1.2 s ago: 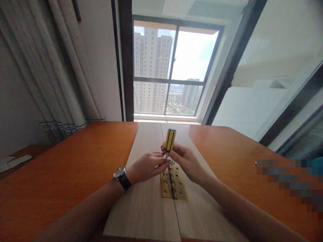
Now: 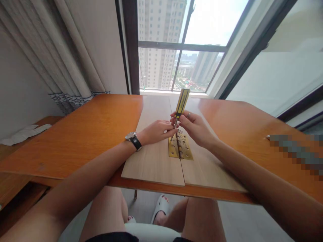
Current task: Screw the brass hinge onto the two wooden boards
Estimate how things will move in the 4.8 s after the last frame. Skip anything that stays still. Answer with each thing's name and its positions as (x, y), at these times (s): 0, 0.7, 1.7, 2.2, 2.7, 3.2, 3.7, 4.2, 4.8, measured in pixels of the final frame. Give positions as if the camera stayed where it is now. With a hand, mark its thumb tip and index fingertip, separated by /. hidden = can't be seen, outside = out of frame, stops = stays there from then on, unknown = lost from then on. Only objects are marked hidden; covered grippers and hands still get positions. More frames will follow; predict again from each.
right hand: (178, 116)/(171, 118) (179, 116)/(169, 117) (179, 114)/(171, 115) (179, 115)/(171, 116) (178, 114)/(171, 116) (179, 117)/(173, 120) (178, 119)/(176, 119) stops

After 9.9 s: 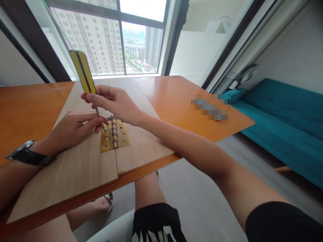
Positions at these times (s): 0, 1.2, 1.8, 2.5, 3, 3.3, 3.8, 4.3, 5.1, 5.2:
yellow and black screwdriver: (88, 84) (89, 83) (90, 83) (90, 84) (85, 86) (85, 88) (85, 91) (85, 91) (84, 90) (88, 88)
left hand: (103, 120)/(101, 130) (102, 119)/(106, 122) (103, 120)/(108, 121) (103, 119)/(103, 128) (103, 120)/(106, 126) (104, 121)/(101, 128) (103, 121)/(101, 128) (103, 120)/(94, 132) stops
right hand: (74, 95)/(87, 102) (78, 90)/(88, 102) (82, 92)/(87, 102) (79, 92)/(88, 103) (80, 93)/(82, 102) (76, 100)/(86, 104) (78, 105)/(80, 103) (85, 96)/(82, 102) (78, 104)/(84, 104) (78, 103)/(86, 102)

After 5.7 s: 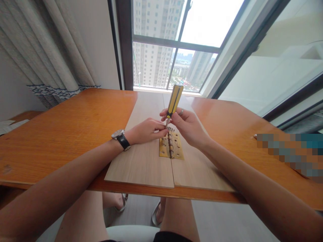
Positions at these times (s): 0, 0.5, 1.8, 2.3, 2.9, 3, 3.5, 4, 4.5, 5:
right hand: (171, 114)/(162, 116) (170, 115)/(162, 115) (168, 115)/(165, 116) (172, 113)/(163, 103) (167, 120)/(170, 113) (167, 119)/(167, 112) (170, 113)/(158, 110) (168, 117)/(162, 118) (167, 118)/(165, 116) (169, 116)/(161, 116)

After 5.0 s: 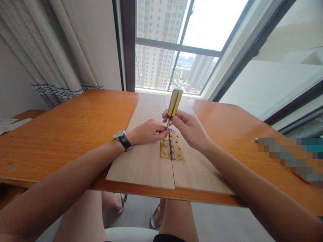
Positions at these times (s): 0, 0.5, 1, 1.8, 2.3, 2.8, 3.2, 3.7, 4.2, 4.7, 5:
left hand: (169, 133)/(157, 139) (168, 133)/(159, 140) (168, 133)/(157, 139) (170, 134)/(159, 140) (170, 133)/(158, 140) (169, 135)/(160, 141) (169, 134)/(159, 140) (171, 133)/(161, 140) (170, 131)/(163, 138) (169, 131)/(159, 139) (170, 131)/(160, 139)
right hand: (170, 117)/(163, 118) (170, 117)/(167, 117) (171, 116)/(165, 118) (169, 118)/(167, 117) (172, 117)/(161, 112) (167, 122)/(168, 120) (169, 119)/(167, 117) (168, 120)/(165, 117) (168, 119)/(167, 118) (171, 116)/(166, 119) (169, 118)/(169, 120)

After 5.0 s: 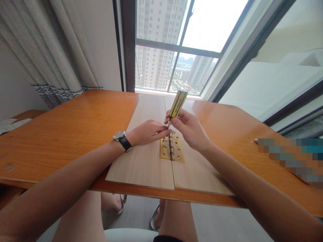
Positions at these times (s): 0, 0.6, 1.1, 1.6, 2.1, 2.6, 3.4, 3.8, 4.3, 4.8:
right hand: (169, 119)/(169, 121) (174, 117)/(167, 106) (168, 124)/(174, 118) (174, 117)/(168, 110) (169, 123)/(168, 116) (167, 122)/(168, 114) (172, 116)/(165, 108) (169, 121)/(166, 115) (170, 118)/(165, 111) (169, 120)/(160, 120)

